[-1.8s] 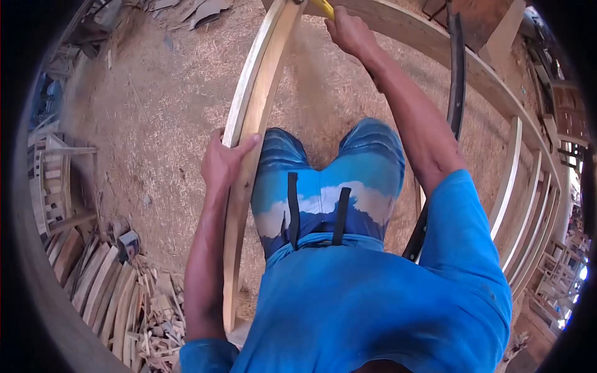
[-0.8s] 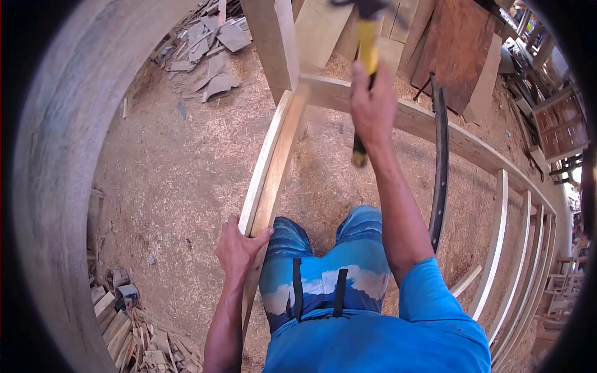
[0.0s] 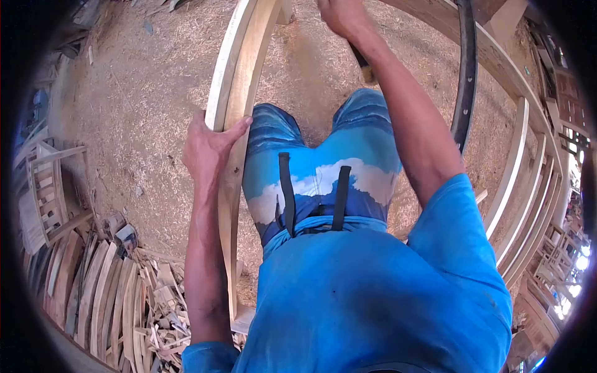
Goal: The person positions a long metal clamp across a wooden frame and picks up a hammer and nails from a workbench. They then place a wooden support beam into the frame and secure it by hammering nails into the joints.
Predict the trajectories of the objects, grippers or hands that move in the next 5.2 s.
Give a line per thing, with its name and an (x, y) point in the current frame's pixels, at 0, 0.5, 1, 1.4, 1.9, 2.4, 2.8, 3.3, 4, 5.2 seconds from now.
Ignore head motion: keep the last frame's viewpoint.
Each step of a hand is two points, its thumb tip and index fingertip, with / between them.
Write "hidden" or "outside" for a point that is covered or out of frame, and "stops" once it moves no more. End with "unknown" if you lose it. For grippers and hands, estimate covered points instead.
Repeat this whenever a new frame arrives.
yellow and black claw hammer: (347, 33) (362, 76) (343, 190) (352, 184) (347, 188) (366, 160) (366, 56) (317, 19) outside outside
left hand: (251, 122)/(209, 119) (227, 117)/(193, 116) (315, 211)/(299, 211) (312, 207)/(305, 205) (322, 212)/(320, 214) (317, 217)/(318, 214) (323, 210)/(323, 184) (315, 224)/(310, 199) (315, 225)/(304, 200) (269, 55)/(227, 43)
right hand: outside (352, 78)/(361, 75) (340, 197)/(342, 182) (347, 192)/(351, 182) (344, 198)/(351, 186) (355, 160)/(354, 161) (364, 46)/(357, 55) (311, 7)/(310, 16) outside outside

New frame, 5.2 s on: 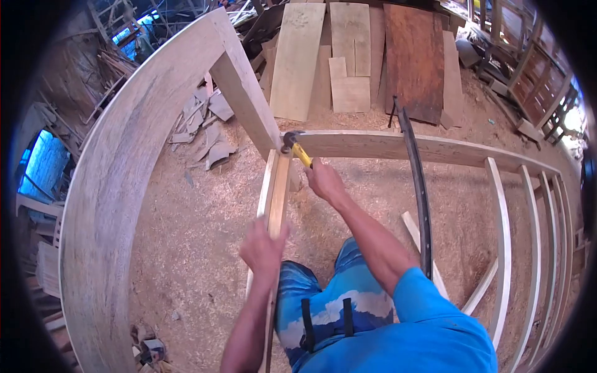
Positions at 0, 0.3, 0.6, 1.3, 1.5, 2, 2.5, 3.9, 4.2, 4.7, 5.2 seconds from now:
yellow and black claw hammer: (309, 163) (318, 141) (310, 162) (310, 126) (304, 169) (303, 171) (344, 188) (307, 204) (301, 200) stops
left hand: (288, 225)/(263, 217) (288, 203)/(258, 200) (286, 206)/(262, 207) (286, 204)/(261, 204) (286, 206)/(262, 206) (287, 205)/(262, 206) (288, 203)/(260, 200) (293, 202)/(265, 196) (293, 201)/(267, 195) (292, 202)/(268, 196) (290, 202)/(263, 198)
right hand: (308, 167)/(315, 163) (308, 145)/(317, 145) (307, 166)/(316, 163) (301, 134)/(310, 132) (304, 170)/(311, 166) (303, 174)/(311, 172) (344, 181)/(334, 187) (313, 194)/(306, 198) (307, 189)/(301, 197) stops

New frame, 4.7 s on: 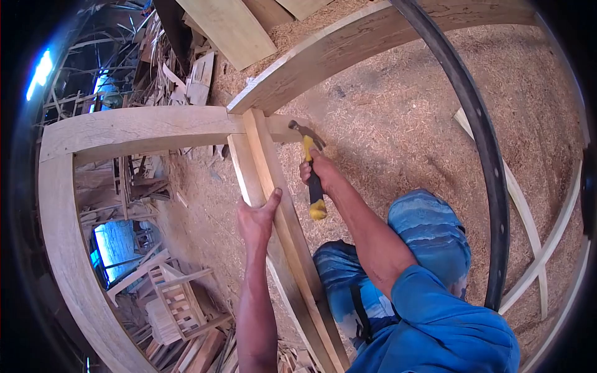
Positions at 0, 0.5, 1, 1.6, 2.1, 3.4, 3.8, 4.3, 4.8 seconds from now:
yellow and black claw hammer: (312, 166) (301, 174) (405, 269) (305, 276) (194, 7) (203, 34) (219, 45) outside (183, 5)
bunch of metal nails: hidden hidden (257, 249) (153, 67) (175, 19) (236, 105) (236, 105) (224, 115) (212, 116)
left hand: (279, 192)/(255, 193) (278, 193)/(252, 197) (235, 234)/(256, 229) (146, 67)/(172, 48) (180, 13)/(183, 13) (242, 96)/(248, 98) (243, 96)/(246, 99) (228, 109)/(232, 107) (212, 111)/(217, 110)
right hand: (308, 147)/(304, 160) (301, 157)/(298, 173) (399, 247)/(395, 270) (290, 212)/(304, 288) (199, 10)/(196, 20) (202, 38)/(211, 25) (217, 46)/(227, 41) (190, 17)/(202, 7) (182, 9)/outside

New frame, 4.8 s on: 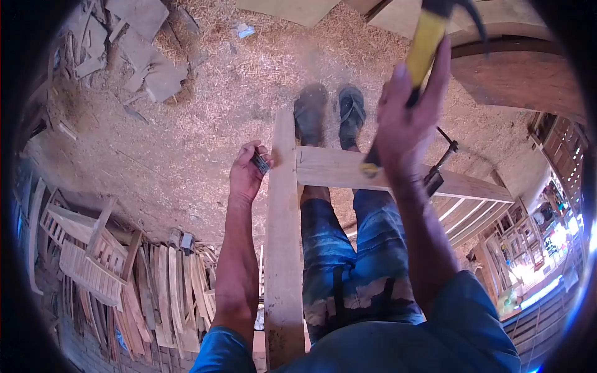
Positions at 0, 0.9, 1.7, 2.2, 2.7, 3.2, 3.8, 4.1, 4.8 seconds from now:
yellow and black claw hammer: (417, 75) (435, 72) (388, 90) (446, 72) (435, 87) (351, 143) (351, 181) (368, 123) (340, 151)
bunch of metal nails: (260, 163) (265, 166) (256, 166) (256, 170) (259, 169) (254, 169) (290, 147) stops
left hand: (253, 150)/(256, 144) (265, 162)/(264, 152) (257, 158)/(259, 146) (256, 162)/(256, 150) (253, 161)/(254, 149) (247, 158)/(248, 155) (303, 145)/(305, 143) (305, 147)/(308, 146) (305, 149)/(306, 149)
right hand: (403, 69)/(445, 42) (397, 71)/(414, 41) (380, 101)/(392, 76) (432, 57)/(447, 32) (394, 91)/(414, 75) (343, 152)/(363, 119) (351, 185)/(356, 171) (365, 128)/(372, 96) (344, 158)/(343, 133)

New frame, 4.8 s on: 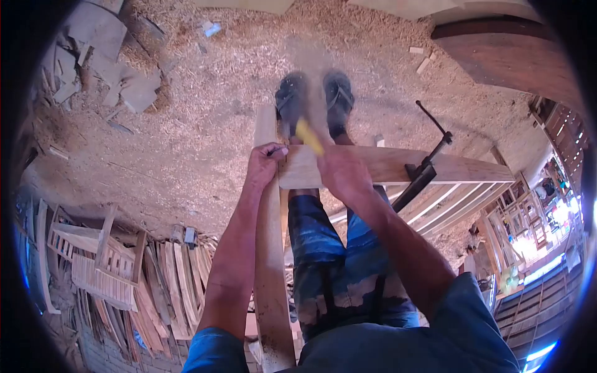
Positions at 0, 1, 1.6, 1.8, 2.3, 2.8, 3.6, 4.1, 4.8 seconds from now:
yellow and black claw hammer: (320, 154) (323, 174) (349, 141) (458, 65) (418, 80) (383, 111) (424, 78) (435, 61) (313, 198)
left hand: (286, 149)/(288, 148) (249, 317)/(259, 318) (249, 353)/(260, 349) (248, 356)/(264, 357) (255, 355)/(267, 359) (264, 353)/(263, 354) (263, 356)/(267, 356) (259, 353)/(268, 360) (262, 352)/(268, 354)
right hand: (324, 162)/(323, 134) (315, 174)/(324, 161) (343, 144)/(351, 135) (416, 54)/(410, 60) (369, 91)/(378, 84) (361, 106)/(357, 105) (402, 90)/(403, 71) (428, 62)/(405, 87) (325, 181)/(328, 173)

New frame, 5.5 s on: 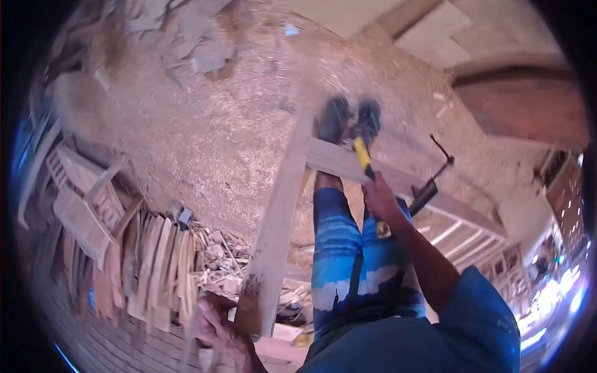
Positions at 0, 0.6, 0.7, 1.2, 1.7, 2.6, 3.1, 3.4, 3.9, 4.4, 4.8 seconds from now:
yellow and black claw hammer: (369, 173) (324, 239) (319, 247) (298, 274) (306, 274) (295, 270) (302, 269) (287, 264) (284, 264) stops
left hand: (201, 298)/(230, 307) outside/(243, 369) (253, 372)/(259, 361) (317, 309)/(321, 304) (323, 287)/(334, 281) stops
right hand: (367, 177)/(368, 179) (411, 214)/(413, 207) (394, 226)/(397, 220) (301, 278)/(300, 272) (309, 276)/(303, 273) (297, 273)/(295, 268) (304, 272)/(302, 268) (288, 268)/(286, 263) (286, 267)/(283, 263) stops

